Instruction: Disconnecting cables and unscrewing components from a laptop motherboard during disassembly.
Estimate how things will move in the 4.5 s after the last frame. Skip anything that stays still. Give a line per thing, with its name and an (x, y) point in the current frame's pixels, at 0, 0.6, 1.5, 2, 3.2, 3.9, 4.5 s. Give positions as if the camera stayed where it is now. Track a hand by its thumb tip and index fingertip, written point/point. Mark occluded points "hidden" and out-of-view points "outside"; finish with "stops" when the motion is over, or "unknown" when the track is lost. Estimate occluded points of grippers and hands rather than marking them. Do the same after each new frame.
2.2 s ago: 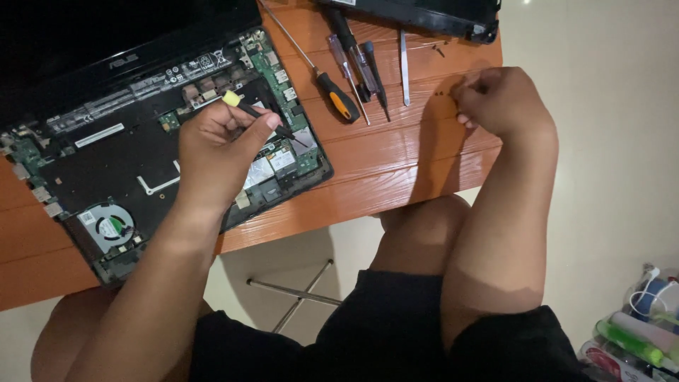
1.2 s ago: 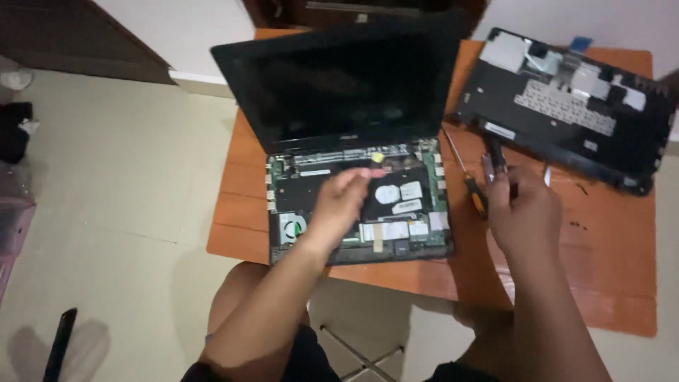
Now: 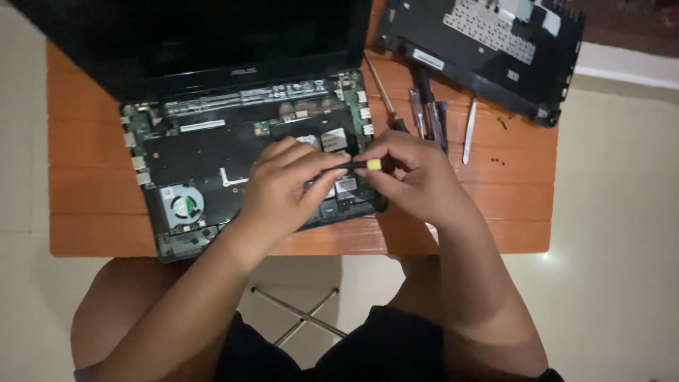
small black screwdriver with yellow cap: (348, 166) (438, 102) (375, 111) stops
long screwdriver with black and orange handle: (390, 114) (390, 114) (389, 119) (472, 106) (385, 140) (413, 124) (361, 177)
black flexible cover flap with white labels: (318, 141) (313, 150) (295, 122) (294, 122) (303, 139) stops
left hand: (340, 167)/(346, 159) (323, 171)/(325, 140) (288, 153)/(290, 96) (292, 145)/(289, 91) (312, 154)/(318, 129) (322, 160)/(321, 134) (325, 161)/(320, 134)
right hand: (358, 174)/(358, 158) (448, 113)/(461, 114) (399, 160)/(416, 137) (548, 99)/(529, 104) (381, 131)/(378, 147) (417, 107)/(410, 129) (358, 169)/(369, 168)

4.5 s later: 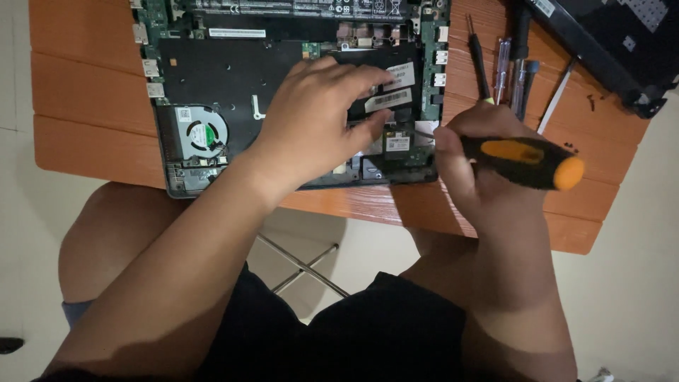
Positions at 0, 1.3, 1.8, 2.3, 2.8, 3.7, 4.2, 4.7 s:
long screwdriver with black and orange handle: (467, 147) (490, 112) (616, 91) (614, 91) (616, 92) (605, 107) (603, 88) (591, 85)
left hand: (388, 114)/(389, 77) (420, 135)/(426, 117) (449, 157)/(463, 131) (447, 155)/(457, 138) (445, 151)/(453, 136) (437, 141)/(449, 124) (421, 104)/(419, 103) (408, 107)/(412, 112)
right hand: (442, 133)/(454, 134) (545, 127)/(619, 67) outside outside outside (673, 69)/(656, 83) (670, 77)/(626, 103) outside/(652, 65)

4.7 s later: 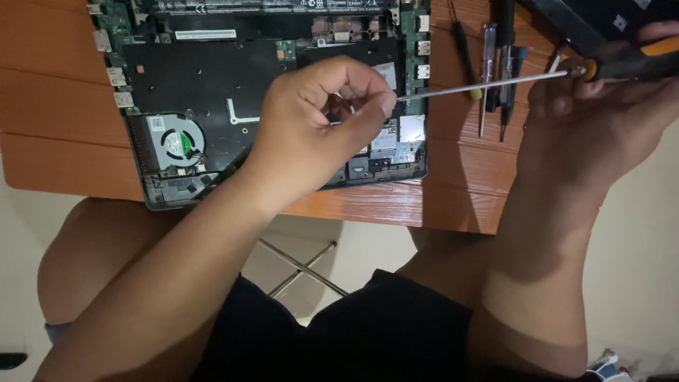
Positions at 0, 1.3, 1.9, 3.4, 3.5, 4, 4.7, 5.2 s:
long screwdriver with black and orange handle: (575, 71) (609, 66) (516, 107) (508, 106) (502, 117) (498, 125) (516, 102) (459, 114)
left hand: (383, 104)/(388, 110) (360, 85)/(363, 94) (366, 143)/(372, 106) (363, 144)/(370, 124) (362, 143)/(371, 124) (363, 144)/(369, 125) (341, 97)/(348, 88) (323, 137)/(306, 107)
right hand: outside/(639, 46) (660, 68)/(626, 87) (638, 78)/(579, 69) (609, 85)/(571, 83) (590, 99)/(561, 104) (576, 108)/(552, 111) (628, 88)/(571, 82) (557, 95)/(523, 81)

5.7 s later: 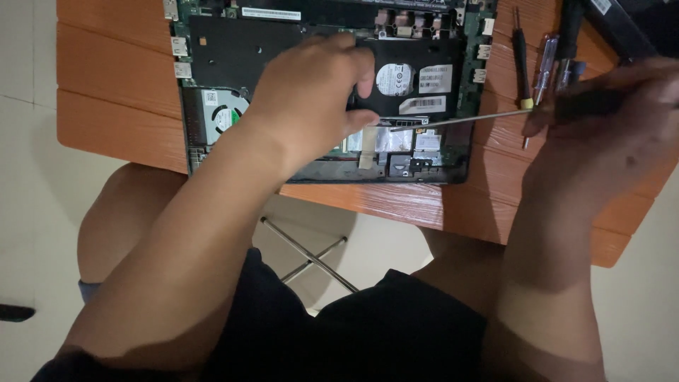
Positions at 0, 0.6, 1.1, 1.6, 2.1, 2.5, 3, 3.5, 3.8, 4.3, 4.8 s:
long screwdriver with black and orange handle: (543, 109) (550, 106) (645, 105) (642, 98) (585, 83) (564, 71) (575, 69) (572, 67) (574, 68) (572, 87) (576, 112)
black flexible cover flap with white labels: (408, 80) (408, 80) (412, 78) (412, 60) (397, 24) (387, 15) (378, 24) (378, 23) (378, 23) (381, 24) (407, 76)
left hand: (369, 119)/(359, 94) (378, 124)/(372, 67) (390, 122)/(379, 90) (401, 78)/(398, 63) (371, 48)/(344, 71) (366, 45)/(340, 61) (364, 49)/(348, 17) (362, 49)/(346, 39) (363, 49)/(345, 40) (365, 49)/(348, 44) (401, 110)/(389, 92)
right hand: (661, 86)/(611, 83) (666, 93)/(615, 83) outside/(659, 113) outside/(674, 89) outside/(649, 79) (669, 70)/(627, 70) (664, 76)/(640, 72) (662, 71)/(643, 72) (665, 73)/(648, 72) (647, 107)/(644, 86) outside/(659, 90)

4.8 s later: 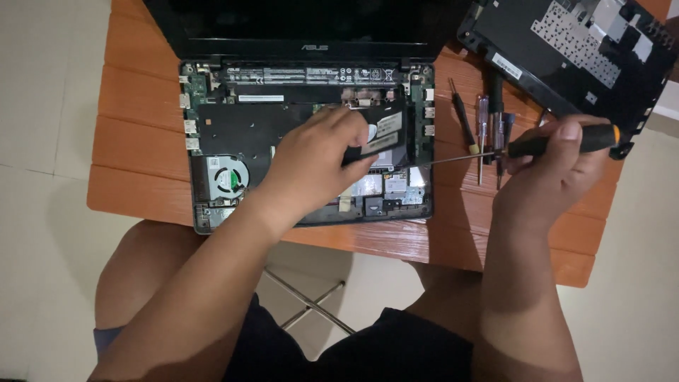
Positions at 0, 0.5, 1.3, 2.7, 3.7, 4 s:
long screwdriver with black and orange handle: (503, 153) (502, 152) (519, 147) (543, 142) (527, 140) (516, 130)
black flexible cover flap with white labels: (375, 133) (376, 137) (377, 136) (373, 122) stops
left hand: (369, 160)/(357, 147) (370, 170)/(360, 152) (372, 167)/(360, 147) (361, 149)/(358, 136) (367, 144)/(357, 136) (370, 142)/(358, 133)
right hand: (573, 127)/(558, 133) (572, 127)/(554, 134) (592, 124)/(574, 130) (630, 134)/(590, 137) (607, 147)/(584, 138) (586, 144)/(575, 130)

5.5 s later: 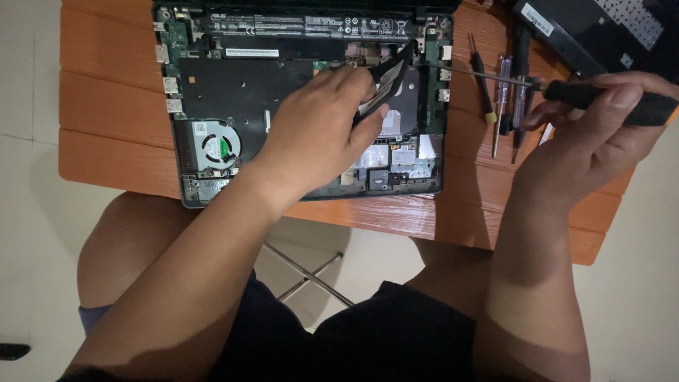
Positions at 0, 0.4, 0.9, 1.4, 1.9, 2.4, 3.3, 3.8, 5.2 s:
long screwdriver with black and orange handle: (538, 86) (556, 82) (576, 80) (663, 77) (655, 101) (648, 45) (566, 125) (528, 133) (557, 95)
black flexible cover flap with white labels: (384, 82) (384, 82) (384, 84) (380, 77) (361, 53) (371, 59) (391, 92) stops
left hand: (379, 110)/(363, 102) (380, 112)/(362, 104) (380, 113)/(363, 105) (376, 104)/(366, 87) (352, 78)/(357, 10) (355, 84)/(378, 29) (370, 125)/(405, 124) (375, 120)/(402, 113) (370, 122)/(405, 113)
right hand: (629, 92)/(601, 87) (650, 88)/(618, 86) (655, 87)/(629, 86) (676, 91)/(668, 73) (665, 84)/(664, 64) (651, 76)/(638, 65) (640, 108)/(597, 122) (608, 134)/(582, 130) (639, 87)/(590, 103)

